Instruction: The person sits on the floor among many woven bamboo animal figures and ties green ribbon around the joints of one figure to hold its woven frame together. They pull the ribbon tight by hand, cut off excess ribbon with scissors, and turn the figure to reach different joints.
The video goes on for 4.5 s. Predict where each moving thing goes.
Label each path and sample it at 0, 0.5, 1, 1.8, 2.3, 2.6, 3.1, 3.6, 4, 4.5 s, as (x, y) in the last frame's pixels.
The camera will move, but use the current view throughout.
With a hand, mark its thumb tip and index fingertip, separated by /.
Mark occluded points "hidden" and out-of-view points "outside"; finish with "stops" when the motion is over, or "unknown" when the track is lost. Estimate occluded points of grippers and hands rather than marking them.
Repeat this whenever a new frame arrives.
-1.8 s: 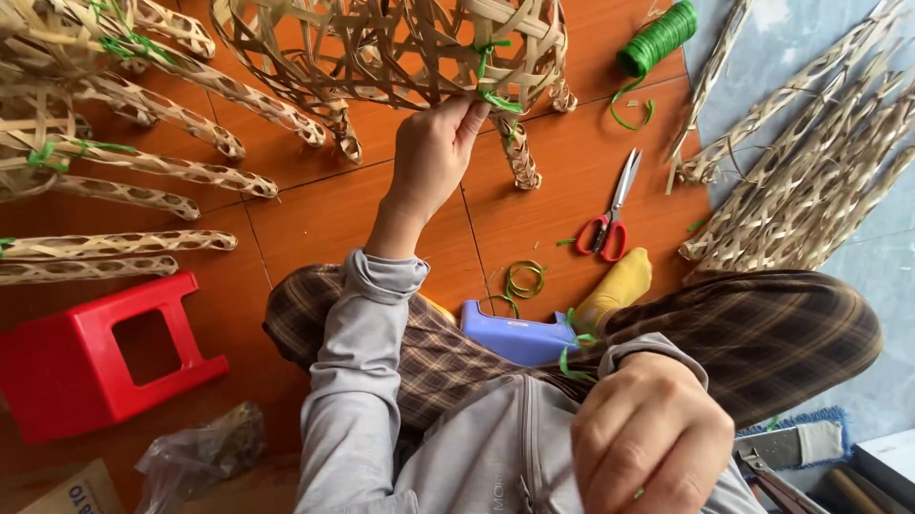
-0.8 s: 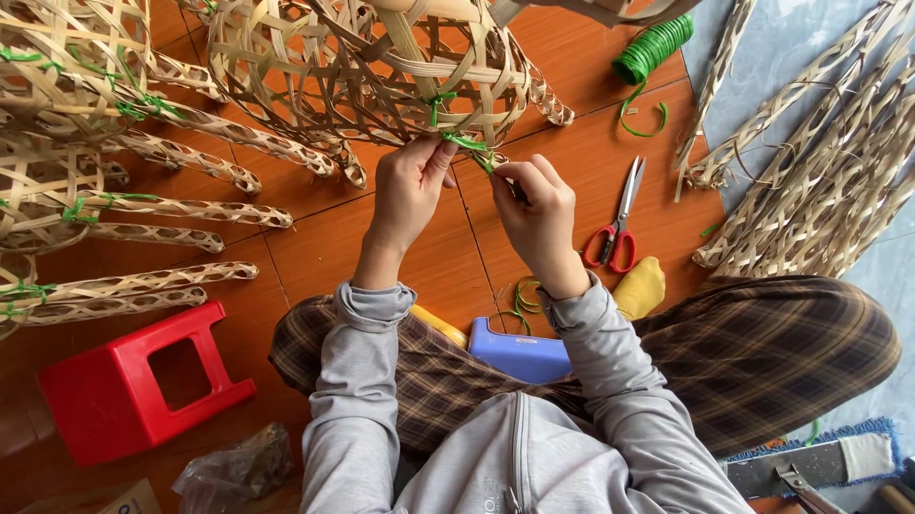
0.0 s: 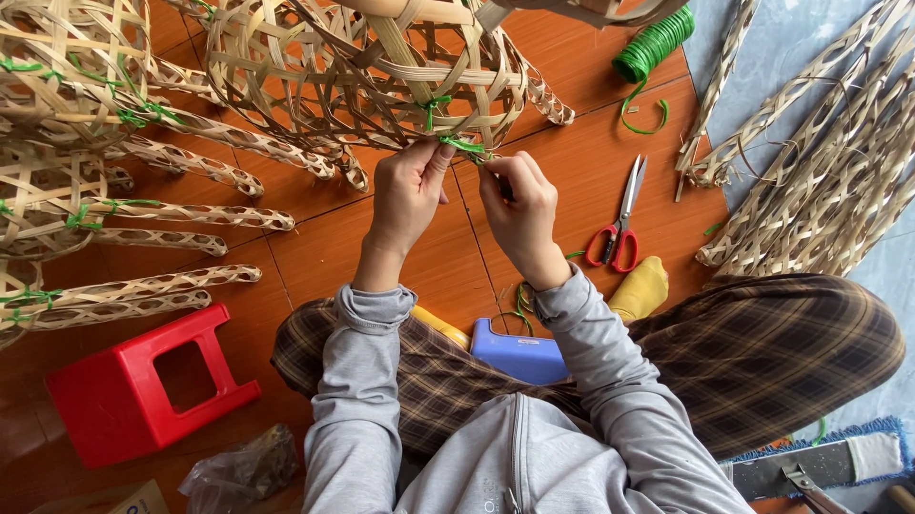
left hand: (455, 147)/(460, 142) (456, 147)/(461, 143) (455, 146)/(458, 147) (456, 146)/(459, 151) (454, 146)/(459, 145) (456, 144)/(463, 135) (456, 142)/(462, 140) (457, 146)/(460, 142) (469, 160)/(456, 138) (470, 156)/(454, 134)
right hand: (482, 169)/(491, 169) (483, 165)/(494, 167) (482, 176)/(489, 176) (480, 184)/(492, 190) (487, 181)/(499, 186) (491, 177)/(499, 177) (497, 170)/(502, 165) (488, 172)/(498, 172) (481, 176)/(487, 172) (483, 178)/(483, 167)

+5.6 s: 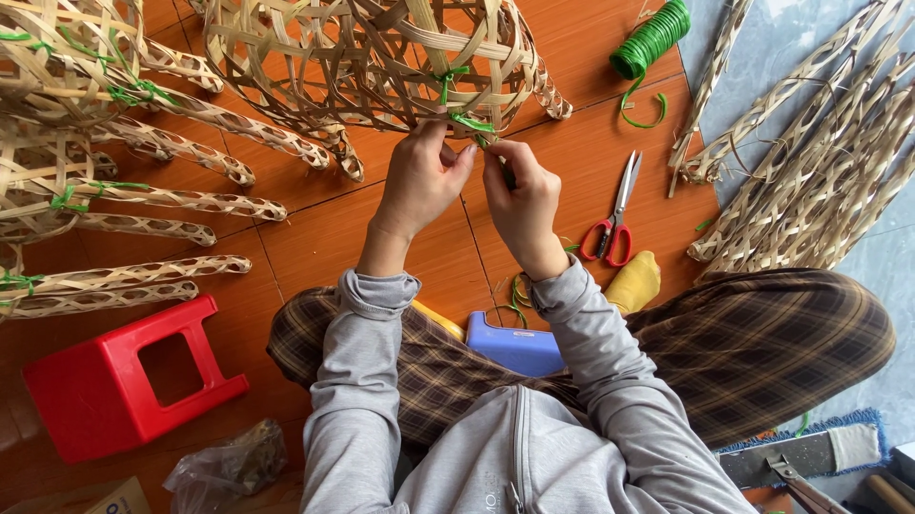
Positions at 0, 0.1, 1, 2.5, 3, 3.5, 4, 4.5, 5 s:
woven bamboo animal figure: (380, 60) (383, 63) (372, 45) (373, 34) (374, 39) (368, 45) (376, 46) (382, 38) (382, 33)
red-handled scissors: (616, 218) (616, 218) (628, 197) (518, 244) (533, 233) (529, 230) (525, 217) (536, 207) (530, 212)
length of green ribbon: (480, 143) (482, 142) (526, 205) (486, 219) (495, 217) (503, 138) (522, 149) (542, 155) (519, 146)
left hand: (473, 147)/(461, 111) (476, 145)/(464, 117) (476, 133)/(463, 117) (475, 126)/(464, 114) (478, 132)/(465, 112) (472, 128)/(460, 110) (473, 124)/(459, 119) (457, 126)/(462, 117) (460, 122)/(457, 73)
right hand: (490, 154)/(495, 148) (489, 155)/(493, 147) (609, 220)/(651, 199) (518, 263)/(511, 256) (529, 250)/(527, 244) (523, 249)/(524, 238) (510, 239)/(528, 221) (513, 227)/(538, 210) (515, 251)/(523, 209)

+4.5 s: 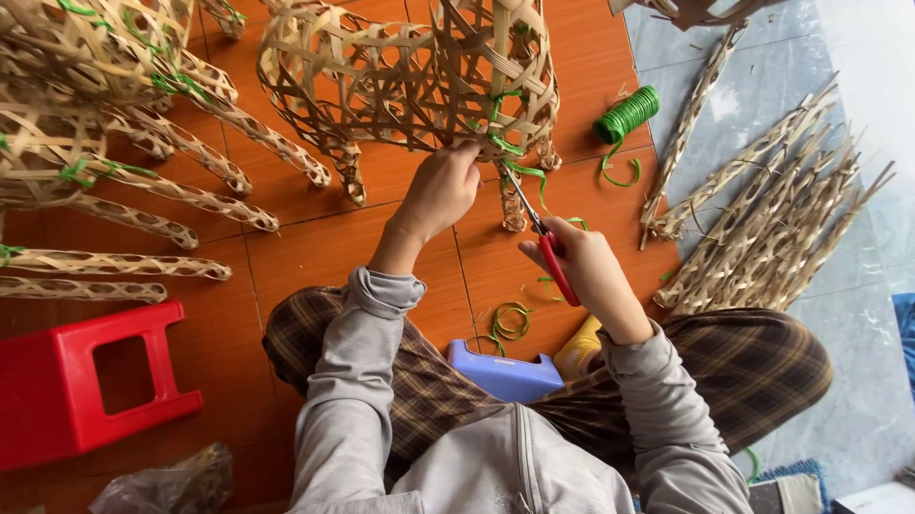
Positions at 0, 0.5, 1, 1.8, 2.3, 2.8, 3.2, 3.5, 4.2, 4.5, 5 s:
woven bamboo animal figure: (422, 83) (422, 79) (421, 83) (427, 81) (439, 97) (438, 172) (430, 174) stops
red-handled scissors: (542, 231) (536, 237) (541, 243) (507, 304) stops
length of green ribbon: (543, 193) (524, 184) (523, 185) (516, 195) (533, 228) (535, 189) (528, 193) (496, 213) (520, 206) (514, 235) (523, 225)
left hand: (474, 162)/(478, 155) (476, 158)/(479, 119) (471, 142)/(473, 154) (462, 157)/(465, 151) (499, 173)/(495, 167) (501, 189)/(484, 202) (518, 198)/(506, 196) (520, 196)/(508, 192) (511, 190)/(505, 192) (501, 186)/(501, 185) (516, 200)/(506, 207)
right hand: (521, 247)/(541, 236) (519, 270)/(526, 236) (527, 275)/(527, 244) (497, 205)/(521, 174) (519, 189)/(527, 184) (550, 195)/(553, 191) (536, 206)/(544, 203) (501, 236)/(496, 230) (514, 205)/(515, 188) (517, 196)/(511, 186) (541, 183)/(548, 183)

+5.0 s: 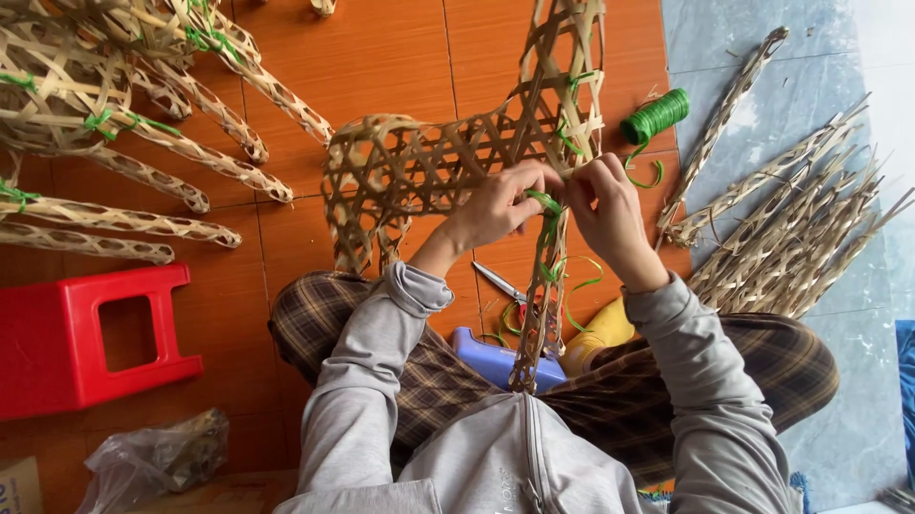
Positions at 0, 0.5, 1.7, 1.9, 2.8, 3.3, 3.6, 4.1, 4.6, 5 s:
woven bamboo animal figure: (457, 161) (463, 166) (471, 164) (466, 164) (466, 164) (465, 157) (469, 153) (561, 79) (593, 89) (591, 89)
length of green ribbon: (548, 221) (548, 268) (640, 208) (631, 184) (565, 215) (573, 218) (567, 310) (478, 203) stops
left hand: (542, 196)/(532, 202) (540, 183)/(545, 182) (551, 184)/(557, 174) (552, 169)/(554, 165) (546, 193)/(538, 183) (548, 219)/(530, 232) (552, 208)/(551, 220) (528, 202)/(518, 177) (521, 192)/(520, 147) (531, 168)/(506, 110)
right hand: (570, 181)/(577, 182) (542, 196)/(558, 183) (570, 191)/(566, 166) (560, 193)/(561, 179) (561, 185)/(554, 181) (570, 165)/(580, 179) (540, 225)/(523, 211) (561, 206)/(565, 190) (573, 195)/(587, 178) (591, 179)/(594, 154)

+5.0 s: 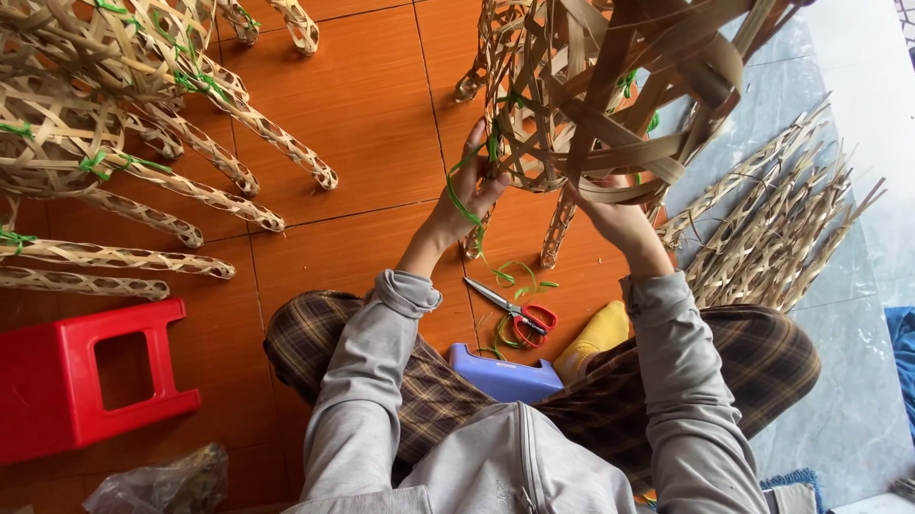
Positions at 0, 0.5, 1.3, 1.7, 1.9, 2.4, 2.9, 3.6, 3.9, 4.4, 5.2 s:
woven bamboo animal figure: (560, 97) (562, 111) (509, 151) (564, 127) (573, 138) (571, 153) (574, 125) (571, 75) (566, 83) (564, 85) (564, 100)
red-handled scissors: (515, 311) (515, 311) (515, 311) (515, 311) (515, 311) (515, 311) (515, 311) (512, 299) (512, 293) (487, 195) (518, 300)
length of green ribbon: (466, 214) (466, 214) (466, 214) (466, 214) (466, 214) (466, 214) (466, 214) (480, 231) (482, 250) (468, 261) (481, 282)
left hand: (510, 176)/(482, 123) (502, 179)/(478, 114) (521, 230)/(532, 204) (500, 184)/(479, 128) (505, 188)/(475, 127) (500, 196)/(493, 175) (489, 193)/(482, 164) (479, 162)/(480, 172) (470, 159)/(476, 171) (473, 162)/(479, 176) (467, 236)/(463, 238)
right hand: (569, 182)/(571, 158) (568, 173)/(547, 174) (588, 166)/(643, 118) (617, 155)/(651, 125) (615, 171)/(643, 146) (571, 186)/(583, 175) (542, 293)/(550, 290) (517, 301)/(518, 295) (536, 338)/(518, 326) (506, 202)/(480, 219) (520, 268)/(522, 267)

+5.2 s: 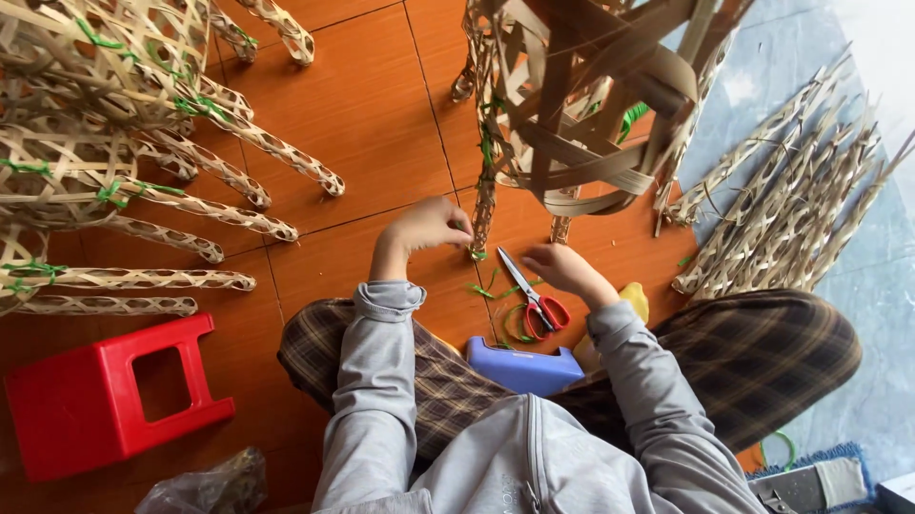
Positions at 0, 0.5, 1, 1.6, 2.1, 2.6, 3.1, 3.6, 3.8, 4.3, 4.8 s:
woven bamboo animal figure: (558, 93) (553, 112) (543, 123) (466, 86) (410, 131) (401, 135) (413, 154) (480, 175) (454, 170) (484, 148) (488, 143)
length of green ribbon: (486, 283) (528, 268) (528, 268) (528, 268) (528, 268) (528, 268) (528, 268) (528, 268) (528, 268) (528, 268) hidden
left hand: (468, 238)/(464, 240) (473, 205)/(466, 193) (482, 181)/(472, 160) (521, 189)/(509, 174) (516, 189)/(506, 193) (538, 236)/(544, 225) (458, 280)/(445, 273) (393, 259)/(367, 223) (362, 228)/(342, 214) (351, 196)/(367, 192) (360, 182)/(357, 165)
right hand: (527, 265)/(529, 263) (570, 200)/(580, 191) (549, 190)/(552, 172) (557, 167)/(564, 129) (525, 202)/(538, 180) (521, 242)/(523, 235) (537, 199)/(550, 178) (591, 185)/(602, 172) (484, 260)/(492, 235) (442, 243)/(436, 230) (430, 232)/(423, 220)

